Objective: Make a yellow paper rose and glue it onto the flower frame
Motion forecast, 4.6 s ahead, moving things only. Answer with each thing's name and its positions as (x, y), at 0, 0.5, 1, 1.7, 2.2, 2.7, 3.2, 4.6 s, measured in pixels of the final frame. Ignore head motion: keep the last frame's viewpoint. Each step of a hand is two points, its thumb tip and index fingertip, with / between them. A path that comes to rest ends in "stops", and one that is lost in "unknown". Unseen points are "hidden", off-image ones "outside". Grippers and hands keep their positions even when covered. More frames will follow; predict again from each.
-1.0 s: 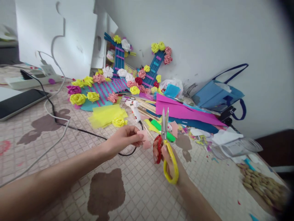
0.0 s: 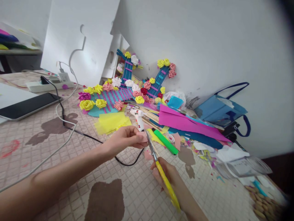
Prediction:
left hand: (147, 138)/(141, 139) (147, 137)/(141, 139) (146, 136)/(141, 138) (144, 133)/(139, 135) (142, 130)/(138, 133) (142, 131)/(138, 134) (143, 133)/(139, 136) (143, 134)/(139, 138)

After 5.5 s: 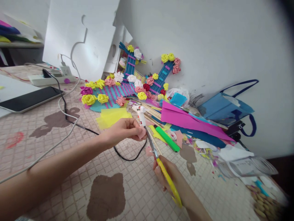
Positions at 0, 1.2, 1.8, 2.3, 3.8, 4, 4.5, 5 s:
yellow and red handled scissors: (157, 157) (159, 153) (168, 146) (162, 147) (156, 156) stops
small pink paper piece: (142, 133) (143, 135) (152, 153) (152, 163) (145, 132) stops
left hand: (145, 130)/(140, 133) (147, 133)/(141, 136) (155, 151)/(152, 154) (155, 162)/(154, 161) (147, 130)/(143, 133) stops
right hand: (151, 168)/(156, 172) (155, 162)/(156, 168) (153, 159)/(155, 158) (153, 166)/(153, 163) (149, 165)/(152, 167) (149, 166)/(152, 167) (148, 166)/(152, 166) (148, 167)/(151, 165)

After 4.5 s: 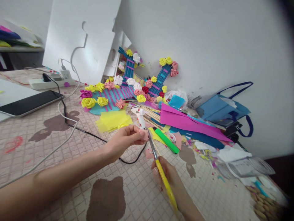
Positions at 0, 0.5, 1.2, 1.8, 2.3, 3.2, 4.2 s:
yellow and red handled scissors: (156, 158) (156, 158) (156, 159) (155, 158) (155, 158) (167, 150) (156, 159)
small pink paper piece: (145, 135) (145, 135) (144, 135) (142, 133) (141, 132) (152, 157) (144, 133)
left hand: (146, 133)/(143, 136) (146, 132)/(143, 136) (146, 132)/(142, 135) (145, 129)/(141, 133) (144, 127)/(140, 132) (156, 158)/(151, 161) (145, 133)/(142, 136)
right hand: (148, 168)/(152, 169) (148, 169)/(151, 167) (150, 168)/(153, 169) (150, 169)/(155, 172) (149, 169)/(155, 173) (153, 162)/(157, 161) (149, 169)/(152, 171)

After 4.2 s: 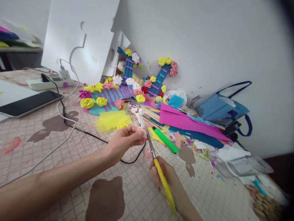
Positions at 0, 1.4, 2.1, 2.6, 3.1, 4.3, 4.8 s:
yellow and red handled scissors: (155, 158) (155, 158) (162, 153) (164, 151) (168, 147) (172, 145) (167, 146)
small pink paper piece: (143, 133) (143, 133) (137, 133) (134, 134) stops
small pink paper piece: (148, 153) (148, 153) (148, 153) (148, 153) (148, 153) (156, 156) (153, 162)
left hand: (144, 133)/(141, 136) (144, 131)/(142, 135) (133, 127)/(130, 129) (132, 131)/(135, 131) (150, 152)/(147, 149) (150, 158)/(156, 151) (152, 163)/(153, 166)
right hand: (148, 169)/(151, 171) (147, 168)/(153, 171) (156, 161)/(159, 167) (156, 160)/(161, 163) (160, 154)/(165, 160) (161, 156)/(164, 156) (159, 158)/(160, 159)

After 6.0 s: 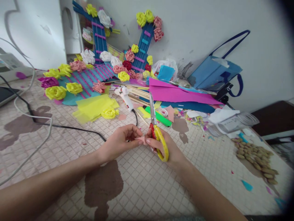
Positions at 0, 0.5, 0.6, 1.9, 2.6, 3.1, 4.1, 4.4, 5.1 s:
left hand: (145, 141)/(142, 138) (145, 142)/(142, 140) (146, 143)/(142, 140) (147, 143)/(144, 148) (149, 147)/(144, 152) (151, 158)/(148, 155) (147, 142)/(144, 148) (147, 143)/(144, 149) (144, 138)/(144, 147)

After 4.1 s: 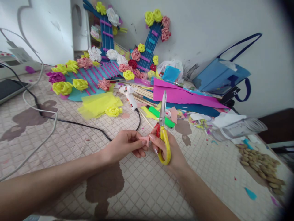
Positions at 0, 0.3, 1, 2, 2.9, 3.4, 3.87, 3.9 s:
yellow and red handled scissors: (162, 125) (160, 127) (162, 126) (161, 127) (156, 131) (163, 125) stops
left hand: (150, 142)/(147, 147) (150, 143)/(147, 149) (148, 137)/(147, 147) (144, 138)/(144, 135) (146, 135)/(144, 139) (143, 139)/(141, 133) (138, 140)/(147, 136) (139, 140)/(147, 136)
right hand: (150, 135)/(153, 136) (147, 139)/(153, 136) (151, 138)/(154, 136) (149, 140)/(152, 137) (144, 143)/(149, 137) (151, 137)/(155, 135) stops

